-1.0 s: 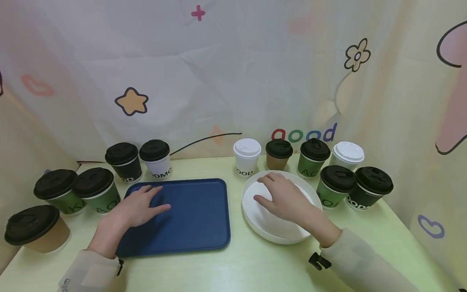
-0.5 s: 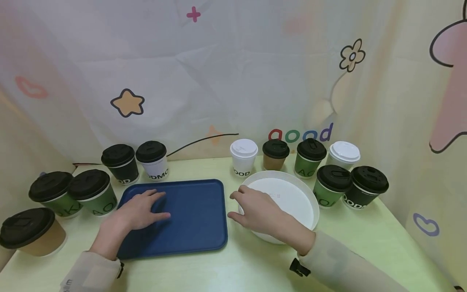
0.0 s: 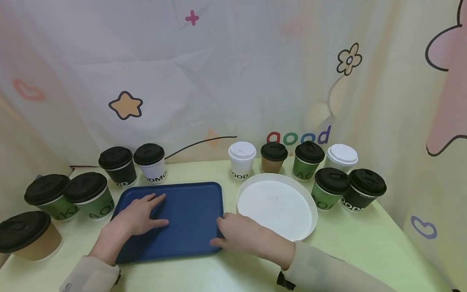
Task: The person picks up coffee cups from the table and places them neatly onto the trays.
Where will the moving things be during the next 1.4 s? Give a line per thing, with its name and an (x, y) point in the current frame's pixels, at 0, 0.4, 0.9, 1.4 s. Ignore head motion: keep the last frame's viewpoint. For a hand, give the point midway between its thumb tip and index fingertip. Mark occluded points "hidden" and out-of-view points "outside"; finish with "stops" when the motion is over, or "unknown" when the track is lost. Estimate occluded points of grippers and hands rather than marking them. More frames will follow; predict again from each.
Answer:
right hand: (221, 233) (223, 236) (226, 239) (231, 242)

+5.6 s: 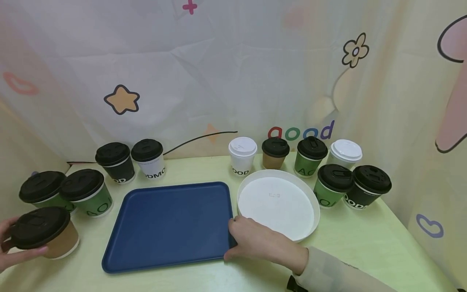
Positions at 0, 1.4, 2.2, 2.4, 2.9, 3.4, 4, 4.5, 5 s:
brown cup with black lid: (47, 233) (157, 201) (189, 192) (193, 189) (203, 185) stops
left hand: (58, 222) (162, 194) (192, 186) (196, 184) (205, 178) (202, 175) (181, 185) (159, 194) (134, 203)

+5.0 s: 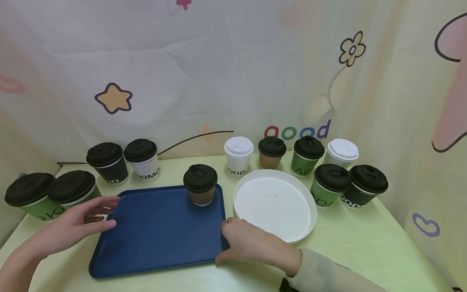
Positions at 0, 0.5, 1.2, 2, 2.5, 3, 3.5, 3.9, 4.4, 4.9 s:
green cup with black lid: (75, 191) (75, 191) (75, 191) (77, 194) (82, 192) (97, 185) (126, 186) (144, 186) (157, 186) (161, 186)
left hand: (127, 205) (107, 214) (89, 206) (96, 187) (101, 183) (112, 180) (139, 182) (156, 183) (169, 184) (173, 184)

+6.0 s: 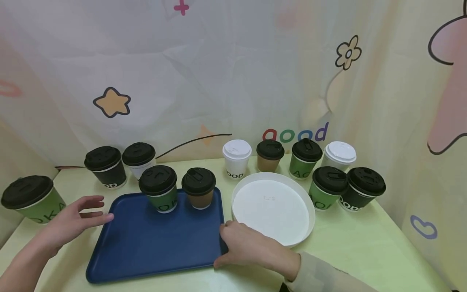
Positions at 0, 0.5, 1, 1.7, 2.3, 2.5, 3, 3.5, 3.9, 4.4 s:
green cup with black lid: (34, 200) (34, 200) (34, 200) (34, 200) (35, 200) (41, 199) (61, 192) (90, 187) (112, 193) (121, 196)
left hand: (116, 201) (72, 213) (40, 214) (35, 192) (45, 191) (56, 189) (83, 181) (108, 181) (122, 188) (131, 188)

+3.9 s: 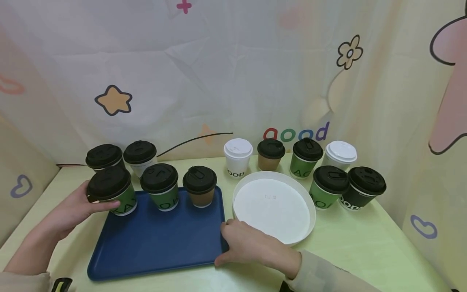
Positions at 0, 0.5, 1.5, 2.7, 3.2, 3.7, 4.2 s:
green cup with black lid: (113, 191) (122, 194) stops
black cup with black lid: (105, 159) (105, 159) (105, 159) (107, 161) (107, 160) (100, 163) (87, 176)
left hand: (123, 186) (132, 187) (105, 183) (107, 159) (111, 157) (104, 161) (99, 172)

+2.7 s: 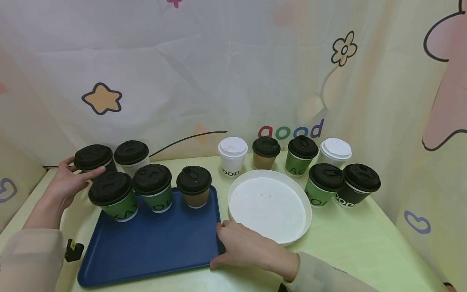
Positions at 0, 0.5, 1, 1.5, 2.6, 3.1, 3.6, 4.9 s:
black cup with black lid: (96, 162) (96, 162) (88, 165) (74, 179) (60, 223) (80, 231) (100, 236) (104, 237)
left hand: (97, 160) (101, 158) (93, 162) (88, 173) (67, 213) (88, 221) (106, 225) (87, 197)

